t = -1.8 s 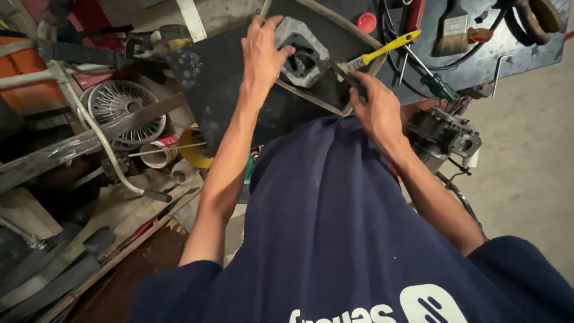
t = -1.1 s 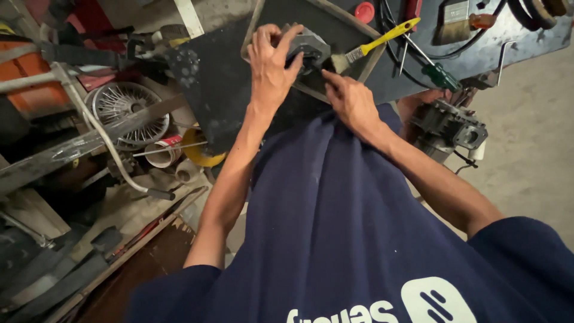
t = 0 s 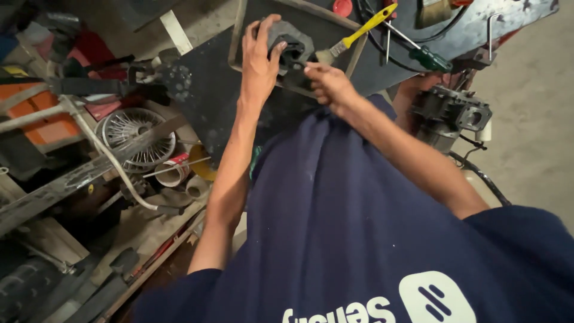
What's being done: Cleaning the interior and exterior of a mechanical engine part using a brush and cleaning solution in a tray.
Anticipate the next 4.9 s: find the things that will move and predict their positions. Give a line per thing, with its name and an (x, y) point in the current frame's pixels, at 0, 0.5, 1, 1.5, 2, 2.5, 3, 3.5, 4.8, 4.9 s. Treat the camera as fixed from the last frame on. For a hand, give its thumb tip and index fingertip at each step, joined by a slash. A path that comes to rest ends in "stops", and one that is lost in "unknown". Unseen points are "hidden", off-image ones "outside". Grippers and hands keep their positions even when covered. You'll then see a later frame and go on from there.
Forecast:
gray finned metal engine cover: (291, 48) (290, 50) (296, 51) (300, 45) (292, 45) (290, 43) (263, 42) (271, 39) (284, 34) (286, 33)
small black scrubbing brush: (303, 66) (314, 67) (304, 66) (305, 63) (308, 63) (304, 58) (317, 34) (314, 39) (303, 49) (307, 49)
left hand: (282, 41)/(279, 22) (280, 41)/(277, 17) (289, 43)/(287, 19) (290, 37)/(286, 16) (285, 38)/(276, 19) (282, 35)/(276, 12) (252, 33)/(238, 13) (249, 5)/outside (294, 24)/(282, 17) (293, 22)/(282, 14)
right hand: (305, 70)/(304, 64) (323, 79)/(318, 71) (306, 75)/(305, 70) (318, 83)/(309, 66) (313, 71)/(311, 65) (310, 64)/(306, 60) (323, 39)/(320, 36) (322, 44)/(322, 41) (309, 50)/(315, 58) (313, 51)/(324, 59)

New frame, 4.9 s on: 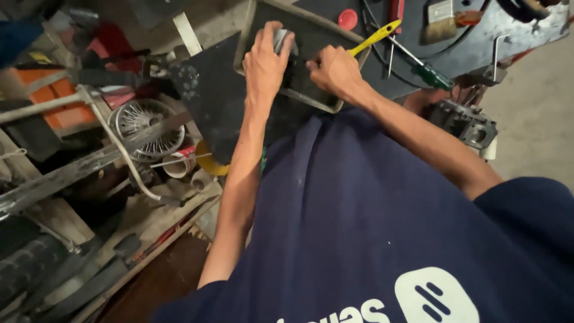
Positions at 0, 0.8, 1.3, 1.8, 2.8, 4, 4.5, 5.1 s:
gray finned metal engine cover: (284, 47) (284, 48) (280, 60) (276, 52) (286, 37) (281, 42) (269, 58) (266, 60)
small black scrubbing brush: (306, 62) (302, 62) (329, 54) (304, 26) (303, 54) (294, 56) (317, 41) (319, 49)
left hand: (291, 37)/(281, 28) (291, 38)/(280, 30) (280, 40)/(271, 33) (286, 46)/(276, 38) (294, 22)/(282, 20) (284, 24)/(276, 22) (263, 30)/(259, 28) (258, 41)/(248, 35)
right hand: (311, 64)/(322, 72) (307, 64)/(310, 68) (335, 56)/(344, 68) (310, 25)/(323, 25) (307, 56)/(320, 61) (300, 54)/(306, 66) (325, 41)/(337, 48) (325, 51)/(326, 63)

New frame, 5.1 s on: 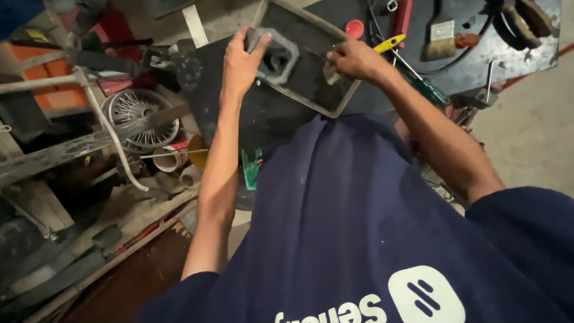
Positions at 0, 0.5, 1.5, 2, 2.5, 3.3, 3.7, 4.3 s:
gray finned metal engine cover: (274, 57) (280, 42) (285, 41) (285, 34) (287, 35) (290, 38) stops
small black scrubbing brush: (326, 53) (296, 58) (298, 58) (306, 60) (309, 60) (302, 61) (297, 55) (304, 60)
left hand: (268, 36)/(259, 30) (269, 46)/(255, 22) (286, 48)/(270, 23) (285, 41)/(270, 18) (280, 5)/(274, 20) (277, 8)/(274, 16) stops
right hand: (332, 55)/(331, 67) (302, 61)/(303, 66) (301, 63)/(309, 65) (312, 65)/(320, 69) (318, 62)/(318, 78) (306, 61)/(320, 67) (300, 58)/(308, 68) (310, 62)/(316, 78)

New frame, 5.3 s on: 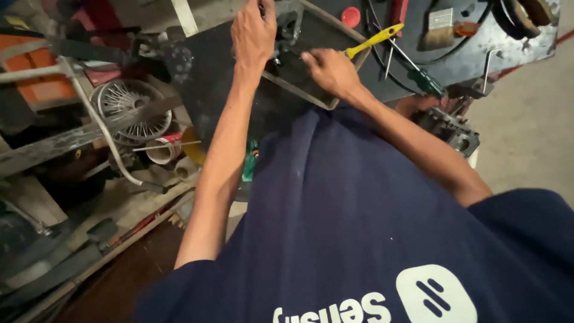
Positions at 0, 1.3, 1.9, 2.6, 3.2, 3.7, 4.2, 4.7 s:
small black scrubbing brush: (297, 52) (295, 33) (291, 38) (288, 46) (290, 48) (294, 46) (286, 47) (284, 49)
left hand: (267, 1)/(267, 5) (265, 1)/(265, 13) (263, 6)/(266, 15) (261, 5)/(264, 19) (262, 8)/(265, 16) stops
right hand: (304, 55)/(317, 72) (300, 31)/(316, 51) (293, 36)/(317, 53) (291, 45)/(314, 63) (292, 48)/(301, 61) (298, 49)/(319, 68) (288, 46)/(303, 63) (287, 46)/(301, 47)

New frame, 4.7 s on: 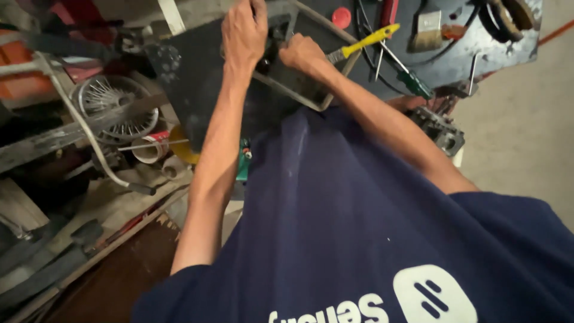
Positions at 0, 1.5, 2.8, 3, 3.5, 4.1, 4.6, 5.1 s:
gray finned metal engine cover: (278, 27) (250, 42) (257, 37) (256, 34) (255, 36) (265, 34) stops
small black scrubbing brush: (278, 48) (327, 61) (276, 72) (280, 61) (280, 57) (282, 54) (279, 52) (275, 57)
left hand: outside/(255, 12) (191, 36)/(196, 35) (212, 58)/(230, 32) (217, 57)/(232, 32) (221, 60)/(234, 37) (224, 55)/(242, 32) (232, 52)/(248, 31) (227, 50)/(244, 35)
right hand: (280, 46)/(295, 46) (336, 73)/(334, 65) (285, 77)/(281, 72) (291, 72)/(288, 64) (292, 66)/(286, 58) (292, 59)/(289, 50) (303, 75)/(284, 51) (290, 75)/(276, 59)

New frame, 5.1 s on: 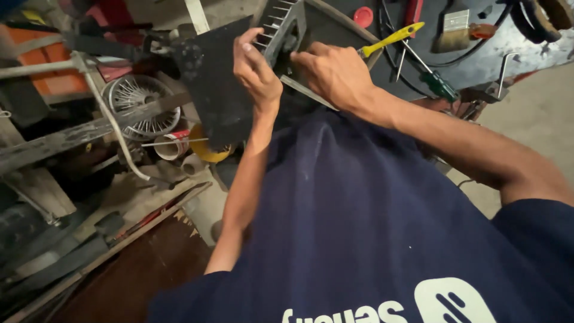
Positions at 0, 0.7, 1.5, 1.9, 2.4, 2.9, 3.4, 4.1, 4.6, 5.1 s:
gray finned metal engine cover: (283, 32) (279, 25) (223, 47) (228, 42) (266, 33) (276, 24) (283, 27) (293, 30) (268, 18) (290, 27)
small black scrubbing brush: (291, 55) (293, 49) (295, 11) (284, 69) (287, 56) (292, 54) (297, 59) (309, 58) (320, 54) (310, 52)
left hand: (244, 46)/(260, 32) (249, 36)/(260, 24) (183, 59)/(198, 44) (188, 56)/(203, 40) (226, 37)/(243, 26) (249, 34)/(260, 23) (251, 37)/(265, 21) (271, 37)/(278, 26) (250, 29)/(255, 18) (270, 31)/(278, 21)
right hand: (305, 73)/(292, 56) (307, 62)/(302, 52) (302, 12)/(297, 6) (291, 65)/(288, 66) (303, 64)/(304, 60) (297, 54)/(304, 56) (303, 56)/(304, 65) (316, 62)/(328, 62) (330, 61)/(339, 62) (319, 57)/(331, 57)

